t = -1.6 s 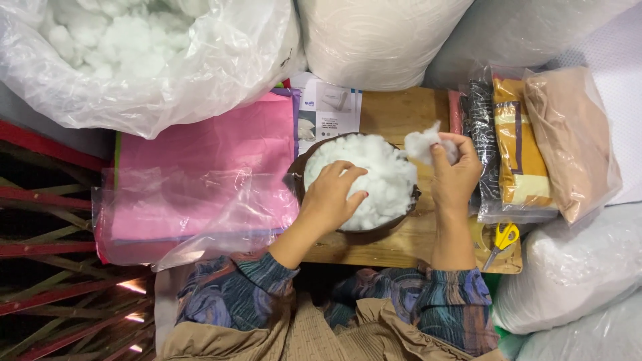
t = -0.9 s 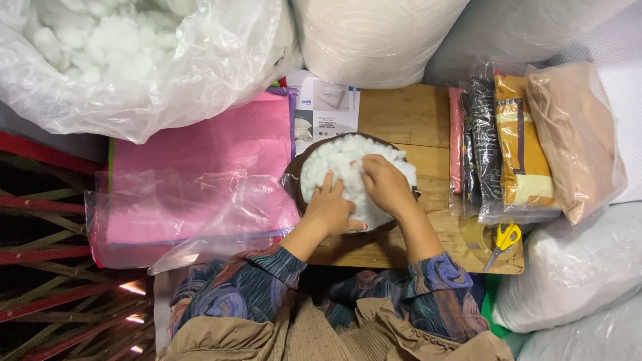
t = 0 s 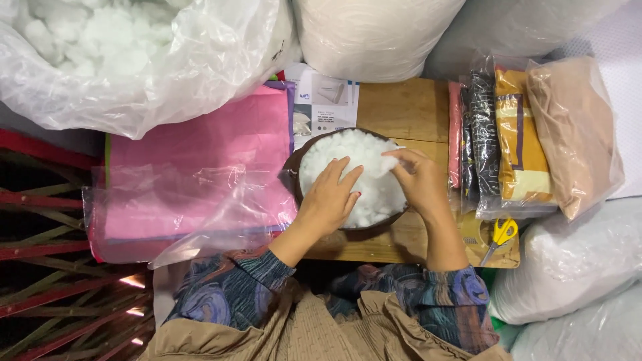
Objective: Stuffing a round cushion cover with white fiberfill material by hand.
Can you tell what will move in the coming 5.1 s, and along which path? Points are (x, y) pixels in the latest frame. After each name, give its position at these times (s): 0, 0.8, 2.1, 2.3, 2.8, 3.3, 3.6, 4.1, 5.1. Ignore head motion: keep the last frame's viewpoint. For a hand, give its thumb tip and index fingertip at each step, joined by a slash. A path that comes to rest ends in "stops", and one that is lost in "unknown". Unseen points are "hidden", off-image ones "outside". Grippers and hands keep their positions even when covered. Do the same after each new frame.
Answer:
small tuft of white fiberfill: (383, 162) (334, 162) (440, 134) (422, 147) hidden hidden hidden hidden hidden
left hand: (357, 192)/(361, 167) (344, 200)/(343, 193) (331, 182)/(320, 176) (330, 177)/(323, 169) (351, 195)/(349, 175) (343, 195)/(337, 173) (349, 194)/(344, 169) (363, 196)/(361, 155) (348, 174)/(343, 151)
right hand: (390, 165)/(385, 157) (342, 161)/(339, 152) (445, 148)/(445, 131) (430, 156)/(425, 142) (357, 177)/(362, 152) (373, 183)/(372, 158) (372, 181)/(371, 152) (377, 155)/(382, 133) (362, 159)/(362, 132)

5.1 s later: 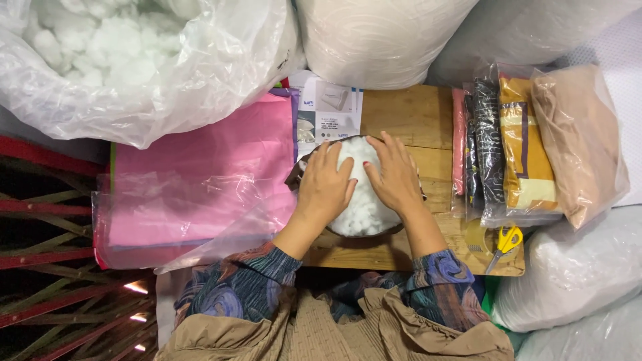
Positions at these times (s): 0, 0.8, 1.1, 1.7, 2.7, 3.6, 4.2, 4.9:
left hand: (354, 181)/(350, 158) (348, 204)/(338, 169) (352, 201)/(345, 166) (365, 216)/(357, 176) (359, 219)/(358, 174) (349, 211)/(344, 164) (348, 210)/(333, 171) (356, 184)/(346, 159)
right hand: (368, 166)/(368, 140) (348, 178)/(346, 157) (367, 170)/(368, 143) (362, 183)/(368, 161) (362, 216)/(362, 168) (386, 167)/(391, 143) (351, 177)/(358, 157) (379, 175)/(380, 153)

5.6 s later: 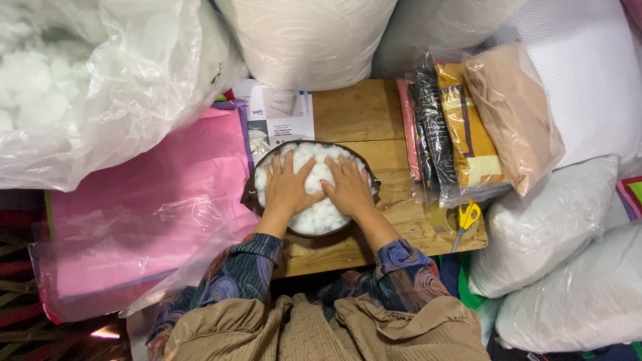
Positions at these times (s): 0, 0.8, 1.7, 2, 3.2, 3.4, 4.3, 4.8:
left hand: (326, 193)/(312, 161) (311, 217)/(308, 177) (315, 211)/(312, 174) (313, 194)/(309, 165) (302, 198)/(304, 173) (294, 192)/(294, 167) (62, 98)/(14, 53) (27, 68)/(21, 59)
right hand: (322, 181)/(328, 160) (324, 208)/(320, 164) (339, 196)/(328, 168) (324, 170)/(323, 150) (313, 180)/(307, 157) (299, 175)/(291, 155) (44, 80)/outside (89, 47)/(80, 51)

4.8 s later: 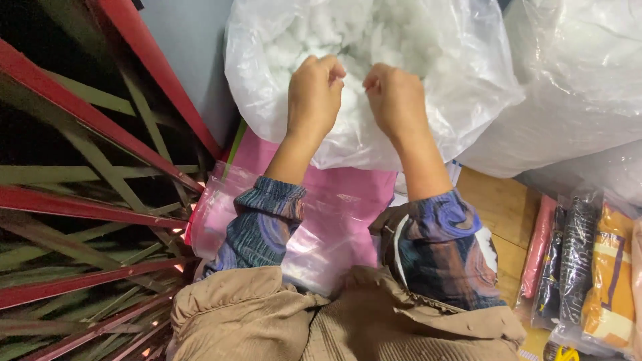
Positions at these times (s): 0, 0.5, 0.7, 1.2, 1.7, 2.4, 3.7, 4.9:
handful of white fiberfill: hidden hidden hidden (391, 58) (405, 127) (398, 32) (470, 269) (468, 266)
left hand: (337, 85)/(341, 79) (341, 89)/(343, 55) (322, 105)/(329, 89) (384, 50)/(378, 45) (374, 119)/(390, 104) (343, 66)/(351, 70) (479, 285)/(477, 256) (461, 263)/(457, 254)
right hand: (378, 90)/(369, 88) (351, 106)/(352, 53) (360, 115)/(349, 101) (425, 48)/(421, 37) (393, 145)/(415, 93) (435, 2)/outside (489, 269)/(476, 264) (506, 270)/(494, 257)

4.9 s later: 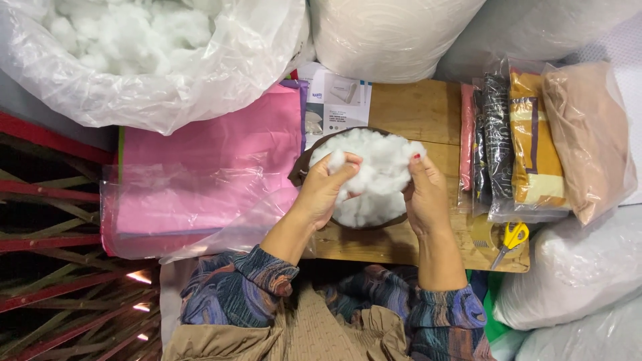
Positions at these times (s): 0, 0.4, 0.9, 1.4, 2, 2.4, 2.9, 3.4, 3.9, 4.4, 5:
handful of white fiberfill: (375, 167) (371, 170) (372, 160) (361, 163) (364, 161) (377, 157) (356, 159) (399, 145) (323, 157) (328, 160) (345, 149)
left hand: (360, 168)/(358, 160) (374, 174)/(366, 151) (358, 166)/(346, 157) (349, 161)/(340, 148) (343, 147)/(339, 148) (335, 143)/(330, 144) (356, 164)/(347, 160) (323, 142)/(319, 137) (338, 162)/(336, 154) (341, 170)/(343, 161) (350, 157)/(355, 142)
right hand: (415, 157)/(403, 148) (394, 161)/(383, 152) (422, 148)/(418, 152) (376, 183)/(385, 175) (399, 156)/(401, 151) (445, 144)/(448, 140) (350, 170)/(364, 146) (420, 144)/(425, 140) (365, 167)/(370, 153) (349, 197)/(347, 163) (380, 169)/(372, 147)

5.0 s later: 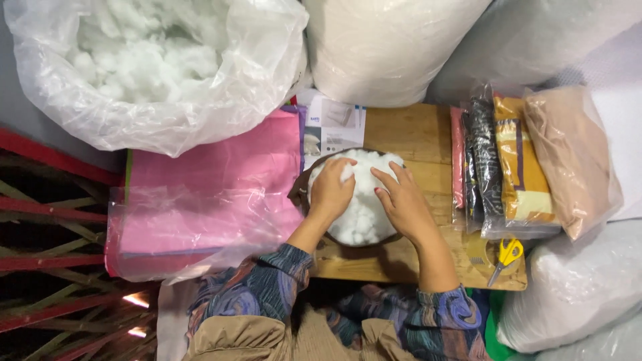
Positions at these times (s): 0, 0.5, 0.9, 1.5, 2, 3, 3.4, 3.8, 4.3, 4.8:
handful of white fiberfill: (346, 172) (354, 172) (366, 202) (377, 181) (366, 199) (378, 188) (372, 197) (383, 186) (379, 174) (363, 183)
left hand: (351, 180)/(355, 166) (365, 177)/(370, 166) (364, 202)/(377, 173) (358, 175)/(359, 167) (358, 177)/(363, 178) (338, 176)/(342, 172) (366, 196)/(364, 184) (361, 188)/(360, 177) (316, 161)/(308, 141) (370, 187)/(358, 172)
right hand: (379, 190)/(371, 170) (392, 203)/(391, 172) (380, 205)/(378, 188) (405, 177)/(417, 158) (370, 206)/(363, 180) (436, 160)/(434, 165) (373, 189)/(376, 173) (412, 166)/(416, 159) (477, 157)/(479, 151) (379, 179)/(387, 158)

